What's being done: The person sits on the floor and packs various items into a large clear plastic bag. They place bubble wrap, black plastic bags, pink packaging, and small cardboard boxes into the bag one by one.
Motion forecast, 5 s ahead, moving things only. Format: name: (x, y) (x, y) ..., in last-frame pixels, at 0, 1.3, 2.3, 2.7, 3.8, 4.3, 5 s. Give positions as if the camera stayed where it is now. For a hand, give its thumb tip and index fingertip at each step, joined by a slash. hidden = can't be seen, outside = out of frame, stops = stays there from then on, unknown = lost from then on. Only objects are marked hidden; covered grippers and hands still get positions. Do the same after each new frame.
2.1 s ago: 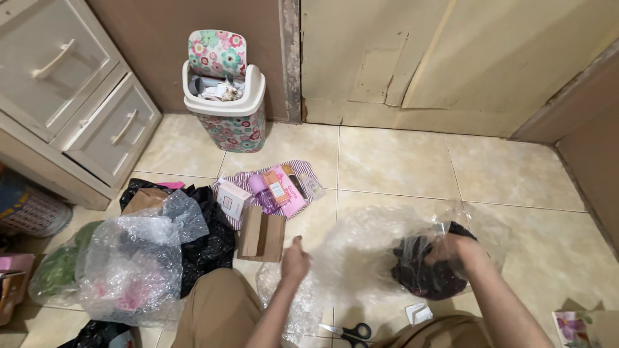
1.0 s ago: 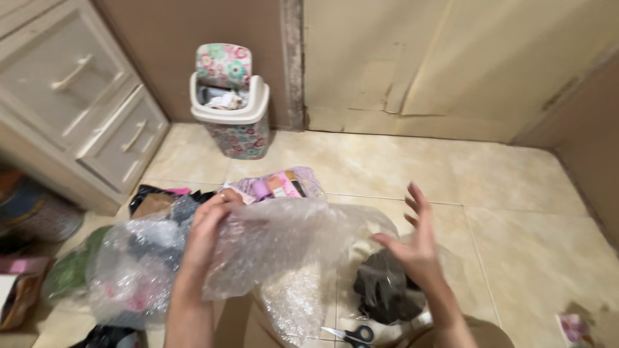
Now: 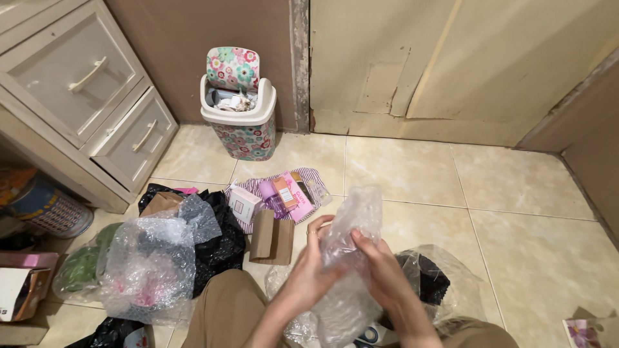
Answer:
large clear plastic bag: (430, 285) (430, 285) (430, 285) (430, 285) (432, 288) (386, 279) (380, 281)
whitish bubble wrap sheet: (348, 256) (347, 268) (393, 256) (539, 269) (404, 286) (363, 280) hidden
left hand: (347, 270)/(333, 221) (351, 253)/(330, 243) (387, 266)/(385, 234) (449, 263)/(415, 220) (414, 245)/(410, 245) (446, 275)/(438, 273) (400, 272)/(396, 241)
right hand: (355, 233)/(346, 231) (370, 280)/(368, 257) (373, 280)/(400, 243) (521, 279)/(527, 259) (415, 316)/(413, 281) (384, 289)/(381, 272) (357, 272)/(359, 251)

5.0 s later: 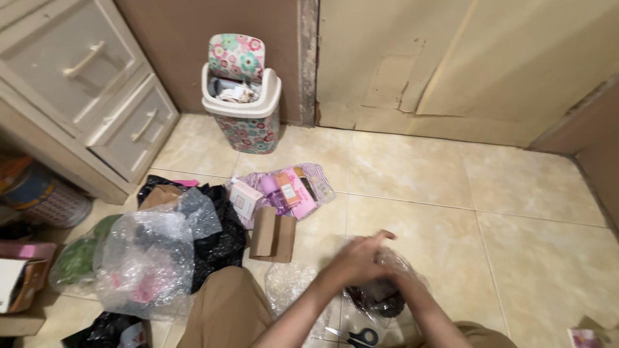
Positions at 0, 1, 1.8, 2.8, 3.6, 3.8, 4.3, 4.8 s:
large clear plastic bag: (379, 286) (385, 280) (373, 272) (376, 263) (383, 263) (385, 263) (386, 271) (385, 261)
small clear bubble wrap piece: (293, 293) (293, 293) (299, 299) (297, 292) (304, 311) (314, 314) (409, 248) (369, 241)
left hand: (400, 274)/(396, 240) (393, 245)/(383, 245) (290, 291)/(292, 271) (348, 223)/(359, 210) (366, 225)/(363, 213) (369, 225)/(363, 210) (380, 214)/(376, 212) (365, 205)/(361, 204)
right hand: (355, 268)/(357, 247) (356, 285)/(347, 278) (370, 265)/(357, 253) (390, 269)/(379, 255) (317, 302)/(306, 289) (327, 312)/(320, 285) (414, 255)/(419, 240) (379, 251)/(369, 226)

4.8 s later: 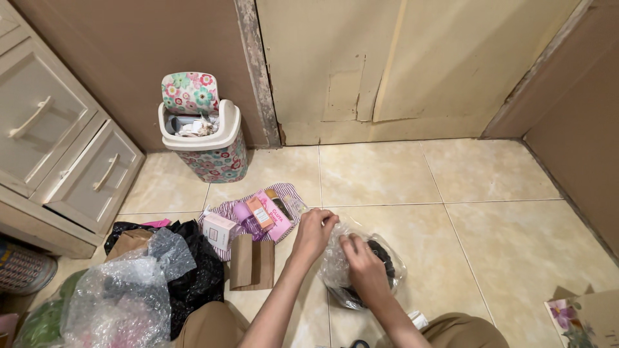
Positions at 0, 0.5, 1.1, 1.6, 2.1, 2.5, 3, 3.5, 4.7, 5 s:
large clear plastic bag: (362, 269) (360, 267) (356, 258) (329, 263) (305, 265) (299, 255) (292, 267) (312, 267) (312, 267) (319, 270)
large clear bubble wrap sheet: (118, 302) (118, 302) (118, 302) (118, 302) (118, 302) (130, 318) (113, 282) (235, 218) (359, 171) (331, 243)
left hand: (337, 217)/(334, 216) (361, 227)/(360, 226) (336, 214)/(338, 218) (279, 234)/(287, 238) (165, 266)/(131, 253) (141, 311)/(127, 287) (112, 264)/(111, 251) (234, 200)/(236, 184) (313, 220)/(273, 198) (295, 229)/(292, 208)
right hand: (357, 260)/(344, 237) (362, 253)/(357, 245) (351, 258)/(347, 247) (334, 243)/(332, 243) (297, 236)/(295, 237) (261, 230)/(263, 232) (282, 221)/(281, 219) (235, 217)/(240, 168) (376, 186)/(372, 179) (344, 255)/(355, 236)

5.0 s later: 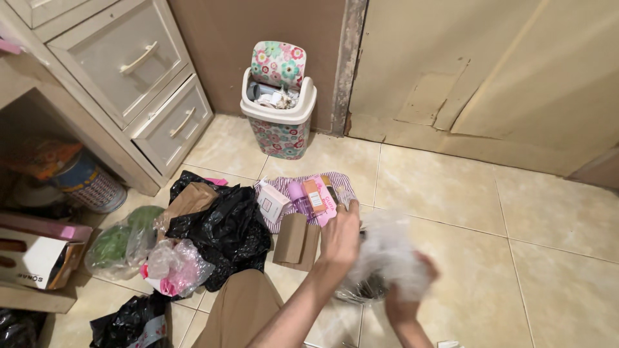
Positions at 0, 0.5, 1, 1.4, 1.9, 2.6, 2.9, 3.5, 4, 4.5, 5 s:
large clear plastic bag: (366, 276) (362, 258) (374, 271) (370, 262) (371, 256) (324, 261) (348, 247) stops
large clear bubble wrap sheet: (389, 253) (375, 254) (364, 255) (358, 256) hidden hidden hidden hidden hidden hidden hidden
pink packaging with bubble wrap: (174, 268) (174, 268) (174, 268) (174, 268) (167, 272) (165, 256) (185, 244) (218, 243) (218, 265) (272, 286) (283, 298)
left hand: (350, 227)/(351, 206) (369, 227)/(365, 227) (379, 228)/(377, 228) (305, 216)/(304, 212) (175, 254)/(147, 226) (134, 245)/(121, 244) (153, 238)/(142, 237) (196, 235)/(200, 224) (206, 256)/(223, 246) (246, 299)/(253, 284) (253, 303)/(263, 288)
right hand: (395, 268)/(412, 252) (357, 255)/(352, 233) (358, 261)/(359, 235) (370, 264)/(375, 236) (420, 250)/(410, 233) (280, 243)/(301, 233) (234, 271)/(233, 199) (242, 271)/(246, 235) (253, 278)/(258, 251) (257, 315)/(262, 273) (283, 311)/(292, 280)

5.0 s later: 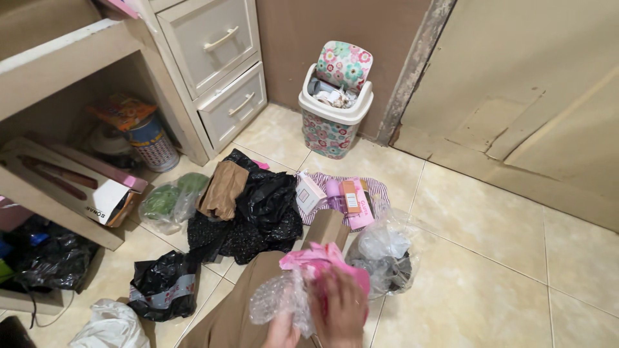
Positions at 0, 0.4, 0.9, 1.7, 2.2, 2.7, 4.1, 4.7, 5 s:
large clear plastic bag: (384, 253) (384, 253) (384, 253) (384, 253) (378, 267) (384, 270) (405, 278) (398, 259) (395, 265)
pink packaging with bubble wrap: (314, 285) (330, 293) (386, 284) (517, 291) (433, 242) (418, 237) (421, 288) (408, 263) (400, 288)
left hand: (283, 284)/(293, 273) (318, 282)/(332, 280) (361, 278)/(364, 267) (408, 233)/(397, 206) (391, 215)/(399, 211) (415, 215)/(413, 217) (400, 241)/(400, 241) (399, 245)/(392, 230) (405, 246)/(401, 242)
right hand: (314, 296)/(330, 269) (314, 311)/(344, 266) (386, 285)/(411, 257) (491, 296)/(529, 301) (403, 250)/(432, 230) (399, 256)/(410, 233) (387, 257)/(388, 256) (368, 256)/(368, 245) (376, 247)/(378, 241)

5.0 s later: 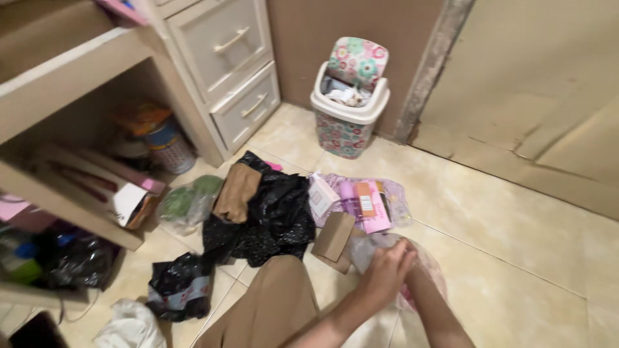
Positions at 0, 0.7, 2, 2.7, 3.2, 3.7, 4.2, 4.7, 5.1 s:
large clear plastic bag: (401, 271) (403, 282) (392, 314) (392, 314) (392, 314) (392, 314) (403, 313) (455, 316) (440, 298)
pink packaging with bubble wrap: (408, 293) (412, 303) hidden hidden hidden hidden outside stops
black plastic wrapper with white label: (280, 196) (280, 196) (255, 191) (277, 222) (288, 229) (335, 229) (401, 215) (457, 291) hidden
left hand: (410, 254)/(406, 248) (411, 245)/(405, 253) (260, 217)/(257, 213) (271, 220)/(257, 202) (286, 241)/(284, 226) (308, 256)/(301, 244) (407, 323)/(409, 300) (418, 271)/(421, 257) (419, 269)/(422, 251)
right hand: (382, 249)/(385, 243) (423, 304)/(415, 294) (306, 224)/(308, 203) (295, 239)/(289, 226) (285, 253)/(307, 201) (335, 234)/(324, 218) (405, 207)/(396, 208) (448, 301)/(471, 285) (402, 271)/(409, 261)

